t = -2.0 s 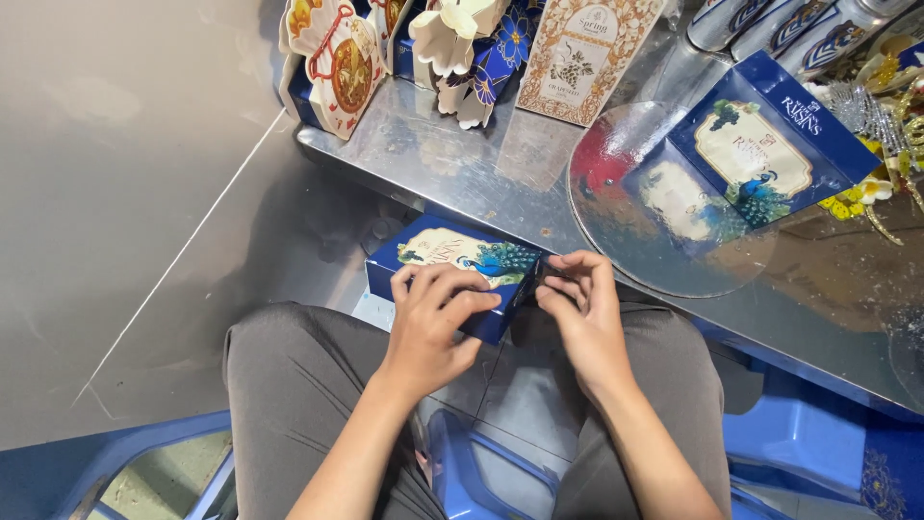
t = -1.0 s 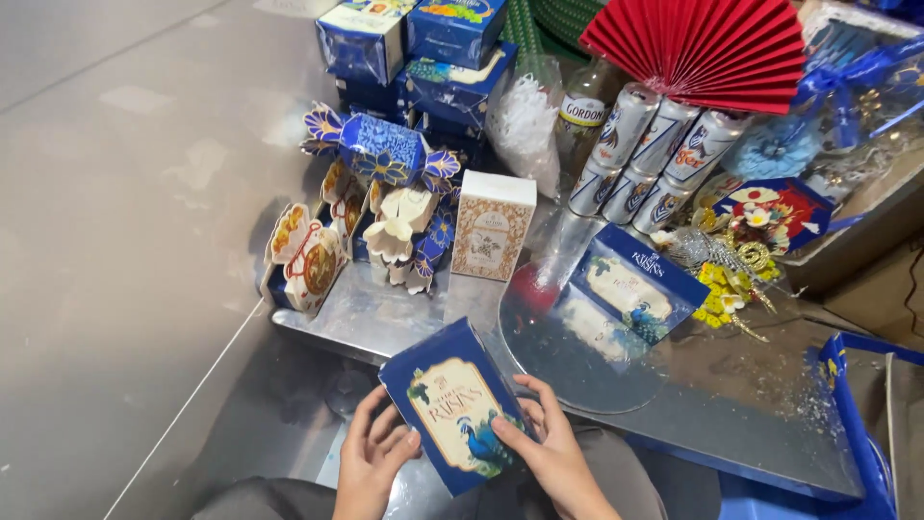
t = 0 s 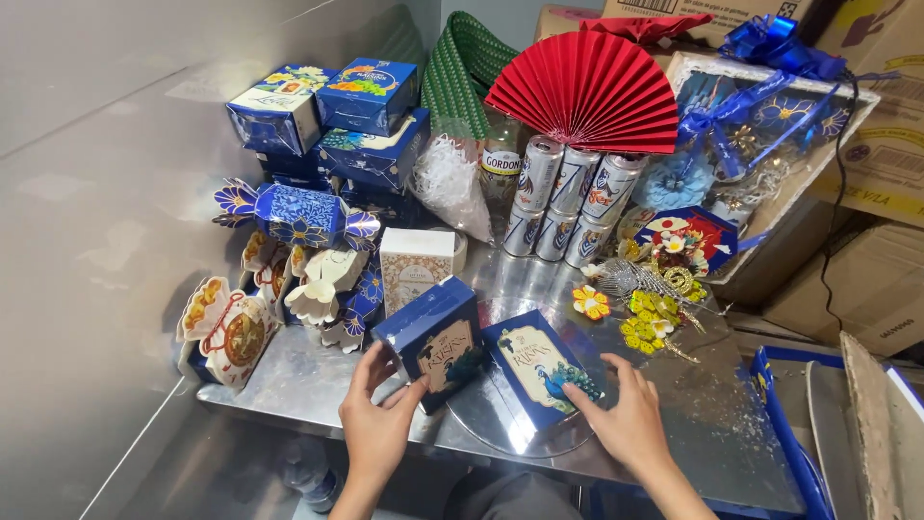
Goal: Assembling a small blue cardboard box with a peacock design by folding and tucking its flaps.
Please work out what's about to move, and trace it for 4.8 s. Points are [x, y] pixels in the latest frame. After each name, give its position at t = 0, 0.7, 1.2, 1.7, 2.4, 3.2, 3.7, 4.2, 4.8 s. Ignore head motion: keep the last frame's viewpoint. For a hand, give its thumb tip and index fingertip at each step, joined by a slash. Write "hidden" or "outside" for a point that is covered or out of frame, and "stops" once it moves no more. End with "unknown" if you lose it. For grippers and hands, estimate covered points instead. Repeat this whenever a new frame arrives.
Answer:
blue peacock raisins box: [433, 341] [503, 281] [515, 285] [508, 281] [511, 276] stops
blue peacock raisins box: [541, 368] [622, 300] [596, 309] [587, 306] [590, 299] stops
left hand: [426, 378]/[383, 341] [475, 311]/[452, 262] [485, 293]/[476, 251] [505, 296]/[479, 247] [506, 297]/[475, 245] [489, 307]/[473, 248] [468, 233]/[471, 241] [473, 231]/[470, 249] [488, 233]/[475, 248]
right hand: [566, 391]/[593, 362] [612, 349]/[651, 322] [597, 345]/[609, 322] [577, 346]/[600, 321] [578, 341]/[598, 322] [566, 331]/[594, 311] [588, 330]/[609, 316] [586, 332]/[601, 320] [578, 332]/[598, 326]

